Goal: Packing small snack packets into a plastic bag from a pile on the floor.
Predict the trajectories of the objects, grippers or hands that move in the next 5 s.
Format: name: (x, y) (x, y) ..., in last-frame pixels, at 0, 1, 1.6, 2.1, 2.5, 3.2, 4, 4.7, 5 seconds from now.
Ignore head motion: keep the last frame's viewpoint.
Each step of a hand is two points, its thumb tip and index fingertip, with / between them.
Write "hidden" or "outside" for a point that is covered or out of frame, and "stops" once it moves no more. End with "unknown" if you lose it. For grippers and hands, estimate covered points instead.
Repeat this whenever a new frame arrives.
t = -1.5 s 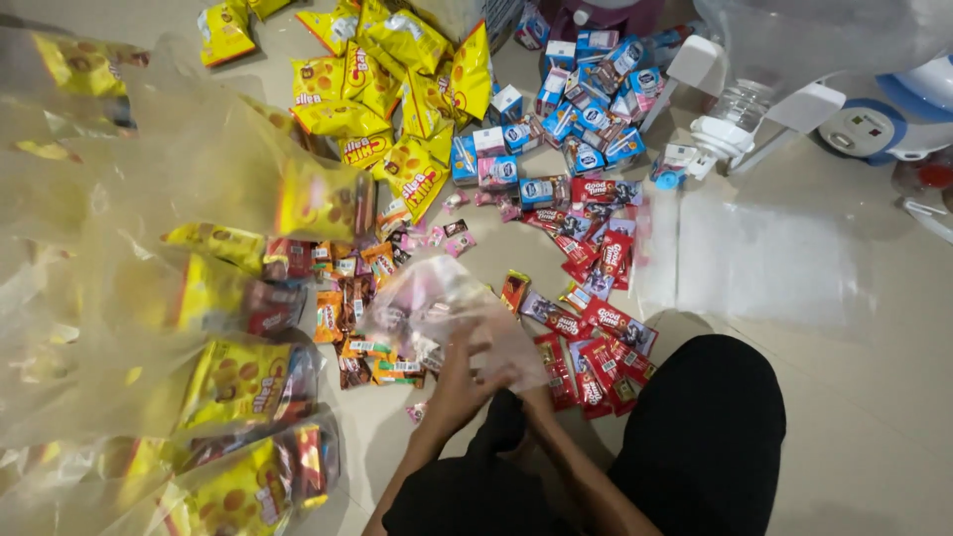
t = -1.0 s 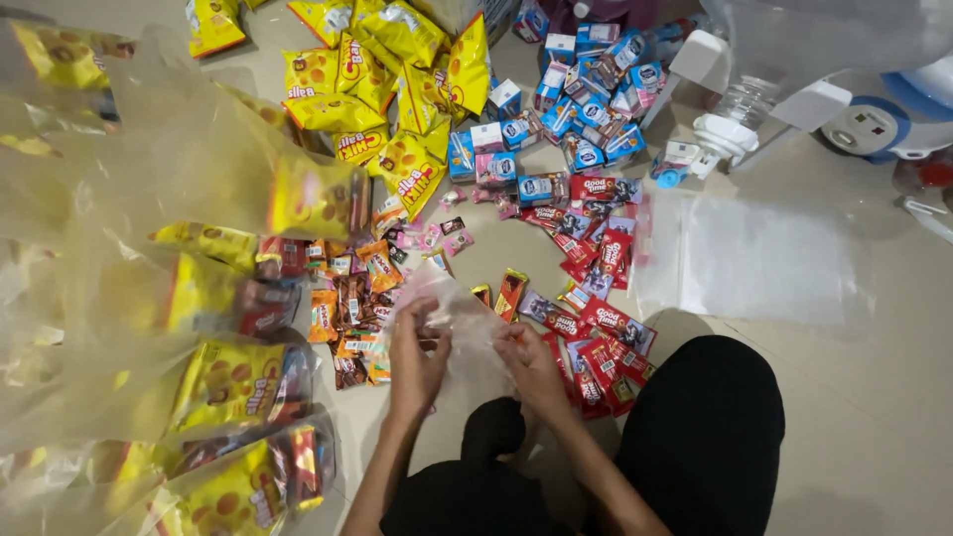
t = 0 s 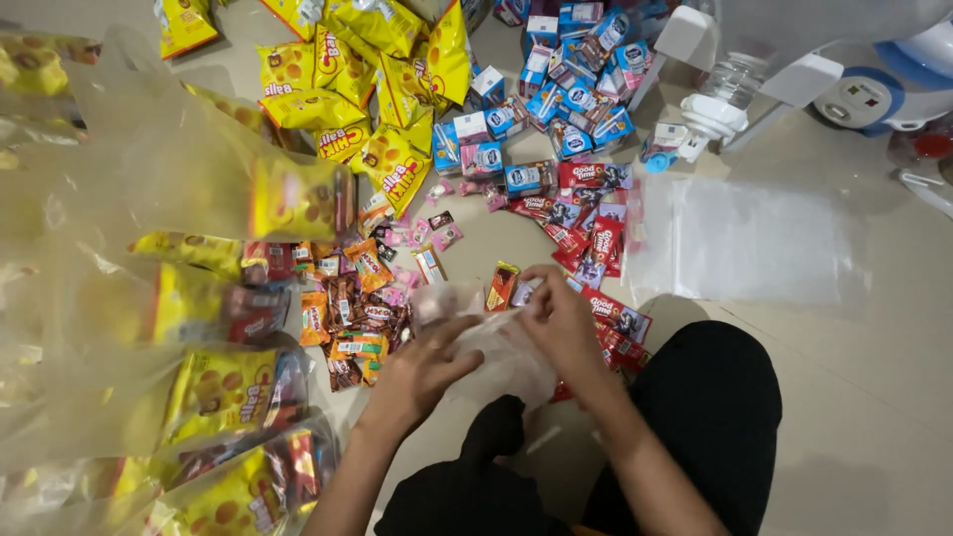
clear plastic bag: (484, 354) (507, 264) (479, 321) (447, 306) (444, 281) (490, 304) (504, 313) stops
small blue milk carton: (670, 138) hidden (495, 276) (467, 298) hidden hidden hidden hidden hidden
red Good Time cookie packet: (614, 314) (614, 314) (614, 314) (614, 314) (606, 310) (594, 303) (610, 282) stops
left hand: (459, 348)/(475, 350) (460, 277)/(480, 236) (455, 326)/(473, 252) (397, 346)/(412, 272) (378, 337)/(392, 258) (425, 339)/(449, 273) (437, 337)/(462, 284) stops
right hand: (520, 321)/(522, 282) (657, 174)/(671, 162) (517, 305)/(512, 258) (460, 322)/(451, 257) (473, 310)/(434, 236) (615, 314)/(617, 292) (597, 295)/(615, 291) stops

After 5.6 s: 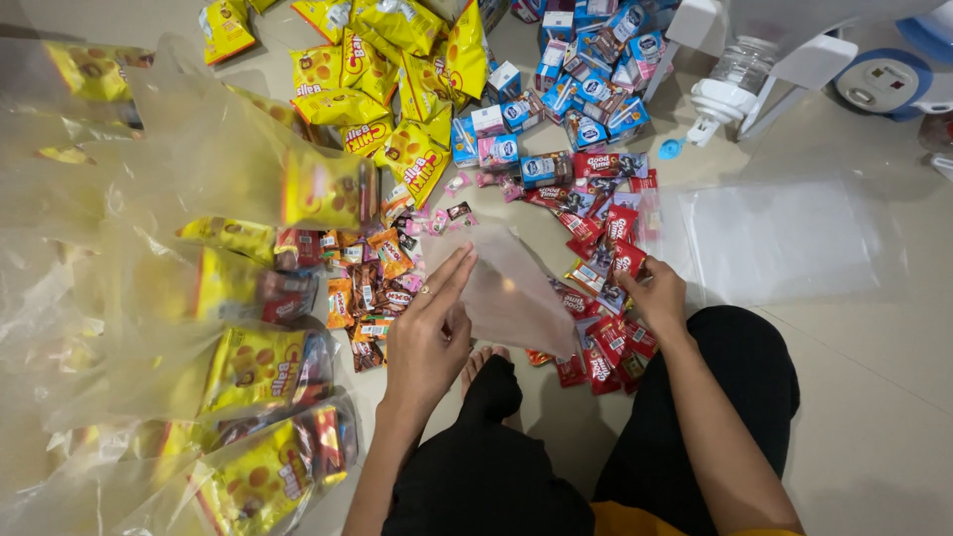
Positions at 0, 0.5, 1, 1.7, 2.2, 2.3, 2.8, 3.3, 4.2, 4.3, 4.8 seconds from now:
red Good Time cookie packet: (627, 261) (628, 260) (575, 339) (498, 271) stops
long orange wafer bar: (588, 278) (588, 278) (588, 278) (588, 278) (594, 282) (594, 282) (586, 281) (594, 271) (616, 270) stops
right hand: (618, 275)/(632, 275) (615, 273)/(629, 272) (601, 341)/(591, 335) (607, 288)/(610, 277) (610, 300)/(612, 286) (609, 301)/(612, 289) (598, 302)/(607, 280) (594, 289)/(606, 278) (596, 289)/(616, 276) (595, 287)/(614, 281) (590, 283)/(605, 290)

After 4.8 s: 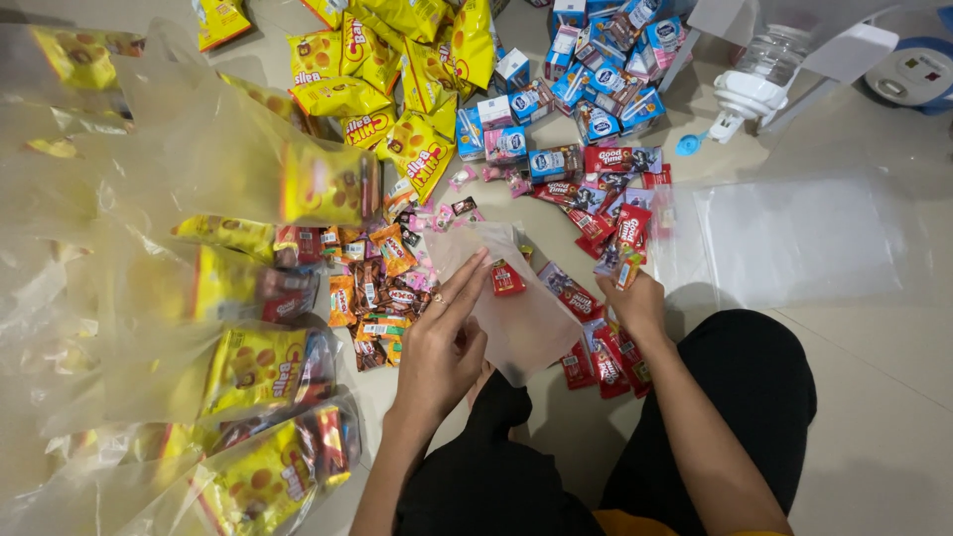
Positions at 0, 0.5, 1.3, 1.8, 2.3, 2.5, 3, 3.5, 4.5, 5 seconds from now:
clear plastic bag: (515, 305) (515, 305) (514, 305) (514, 307) (503, 308) (507, 309) (510, 305) (517, 298) (498, 294) (500, 290)
red Good Time cookie packet: (506, 280) (506, 280) (505, 280) (506, 277) (502, 277) (501, 276) (500, 273) (502, 274) (482, 276) (483, 272)
long orange wafer bar: (627, 270) (621, 271) (620, 271) (651, 311) hidden hidden hidden hidden hidden hidden
brown chocolate snack packet: hidden hidden hidden hidden hidden hidden hidden hidden (413, 306) (433, 302)
left hand: (467, 326)/(492, 262) (468, 327)/(493, 264) (468, 328)/(491, 263) (467, 327)/(494, 261) (463, 327)/(487, 261) (461, 325)/(482, 257) (462, 323)/(483, 255) (454, 319)/(479, 251) (387, 302)/(391, 281) (444, 317)/(425, 296)
right hand: (598, 280)/(613, 288) (600, 286)/(611, 292) (602, 286)/(612, 293) (677, 313)/(671, 295) (562, 344)/(530, 287) (637, 322)/(611, 296) (612, 325)/(592, 332) (579, 320)/(562, 271) (558, 288)/(539, 230) (561, 289)/(543, 229)

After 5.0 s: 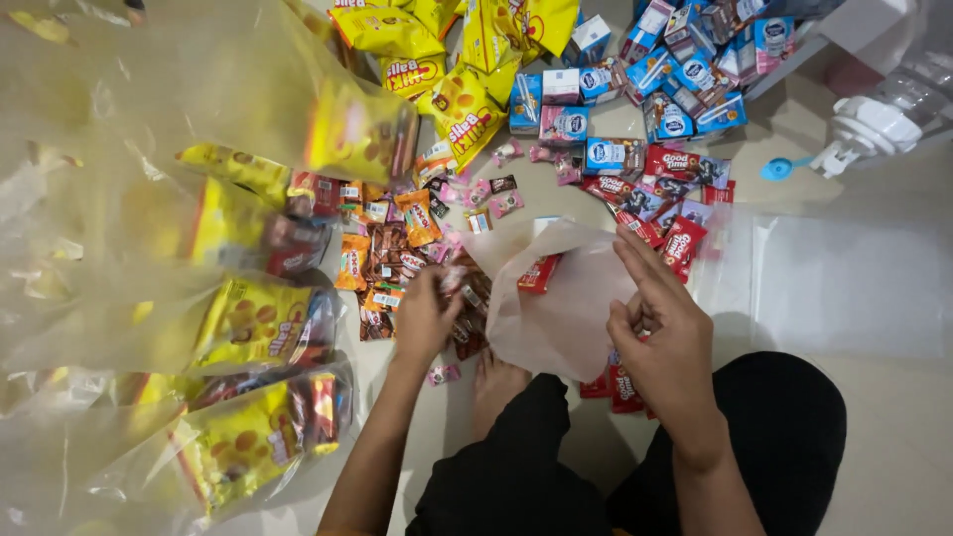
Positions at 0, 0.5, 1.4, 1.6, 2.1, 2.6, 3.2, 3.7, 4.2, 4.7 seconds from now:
clear plastic bag: (554, 298) (580, 302) (550, 307) (566, 314) (562, 313) (561, 311) (545, 311) (548, 312) (533, 316) (541, 323)
small blue milk carton: (546, 228) (549, 238) (546, 242) (539, 241) (529, 240) (534, 240) (526, 238) (530, 239) (533, 246) (542, 251)
red Good Time cookie packet: (538, 274) (549, 285) (526, 289) (534, 296) (526, 293) (529, 292) (517, 289) (521, 289) (522, 300) (527, 308)
brown chocolate snack packet: (451, 281) (553, 339) (548, 264) (554, 265) hidden hidden hidden hidden (545, 271) (552, 278)
pink wrapped candy: hidden hidden hidden hidden hidden (458, 270) (438, 274) (436, 281) (417, 294) (465, 347)
small orange snack packet: (418, 217) (418, 217) (418, 217) (418, 217) (418, 217) (434, 240) (432, 247) stops
left hand: (461, 299)/(444, 273) (553, 355)/(559, 327) (436, 312)/(462, 271) (383, 275)/(380, 240) (433, 260)/(414, 229) (449, 286)/(454, 271) (448, 278)/(442, 270) (443, 292)/(447, 289) (411, 305)/(435, 298) (452, 367)/(446, 353)
right hand: (622, 310)/(620, 240) (630, 308)/(628, 240) (625, 328)/(620, 254) (621, 326)/(615, 253) (607, 320)/(605, 251) (615, 323)/(614, 254) (602, 323)/(601, 251) (604, 324)/(603, 253) (601, 334)/(598, 264) (595, 339)/(597, 267)

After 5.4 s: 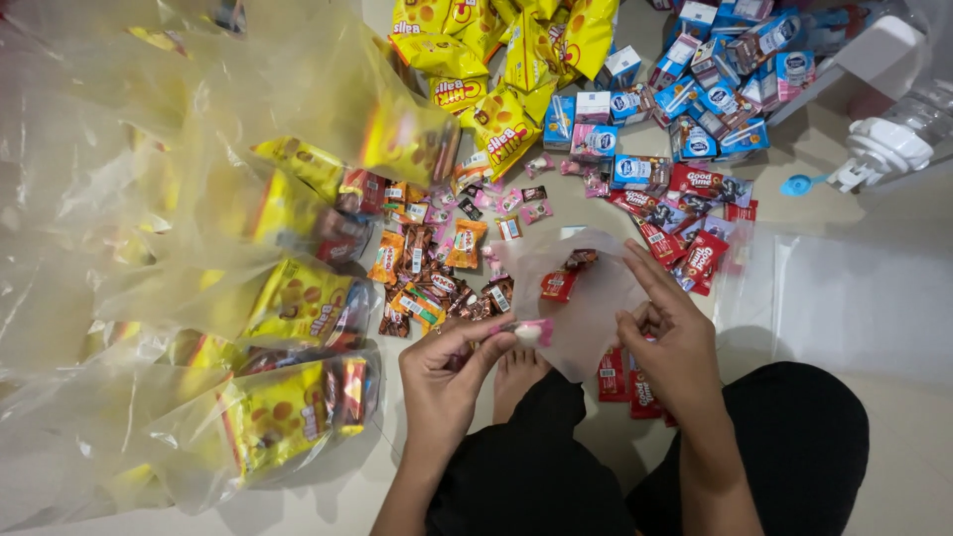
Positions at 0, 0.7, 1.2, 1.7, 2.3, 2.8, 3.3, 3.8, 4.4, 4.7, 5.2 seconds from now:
clear plastic bag: (573, 301) (578, 300) (579, 300) (578, 302) (578, 300) (584, 302) (589, 303) (594, 300) stops
pink wrapped candy: (530, 332) (542, 342) (542, 340) (540, 336) (543, 315) (551, 323) (571, 315) hidden hidden hidden hidden
left hand: (513, 339)/(509, 314) (522, 342)/(523, 329) (526, 346)/(517, 340) (525, 348)/(513, 347) (513, 339)/(514, 329) (518, 338)/(522, 327) (527, 338)/(530, 306) (432, 265)/(434, 254) (422, 275)/(420, 280) (426, 298)/(411, 294) (442, 296)/(432, 288)
right hand: (620, 317)/(627, 250) (624, 317)/(632, 251) (624, 317)/(631, 252) (626, 318)/(633, 252) (626, 319)/(634, 251) (630, 321)/(635, 255) (633, 323)/(637, 254) (644, 318)/(648, 248) (643, 311)/(653, 247) (636, 311)/(640, 247) (640, 312)/(641, 242)

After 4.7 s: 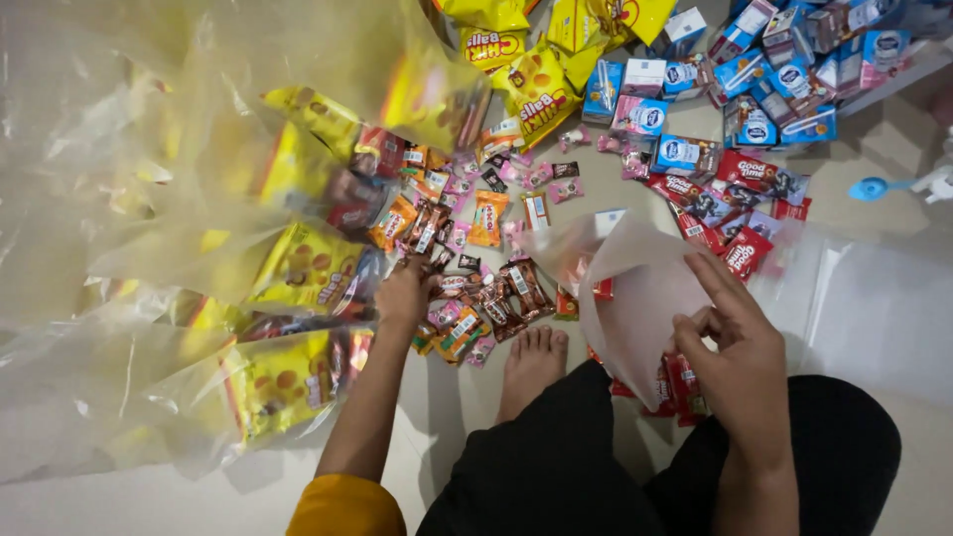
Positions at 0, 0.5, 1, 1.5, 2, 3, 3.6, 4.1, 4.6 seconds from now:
clear plastic bag: (633, 305) (638, 304) (643, 306) (636, 286) (659, 220) (622, 282) (608, 268) (592, 254) (611, 250)
small blue milk carton: (609, 223) (613, 225) (620, 233) (618, 211) (616, 183) hidden hidden hidden hidden
red Good Time cookie packet: (602, 287) (605, 289) (613, 304) (619, 289) (604, 231) (592, 251) (579, 238) hidden hidden
brown chocolate snack packet: hidden hidden hidden hidden (616, 211) (618, 230) (602, 216) hidden hidden
dark brown snack packet: hidden (455, 262) (618, 293) hidden hidden (615, 217) (593, 204) hidden hidden
left hand: (440, 274)/(424, 267) (455, 271)/(446, 261) (600, 301)/(594, 279) (580, 298)/(574, 280) (555, 226)/(590, 170) (447, 293)/(434, 259) (471, 284)/(467, 272) (550, 145)/(534, 108) (543, 100)/(493, 90)
right hand: (681, 321)/(694, 251) (685, 321)/(697, 245) (697, 315)/(711, 243) (699, 312)/(702, 238) (730, 277)/(715, 177) (662, 313)/(680, 228) (657, 301)/(677, 217) (642, 294)/(661, 218) (658, 290)/(674, 217)

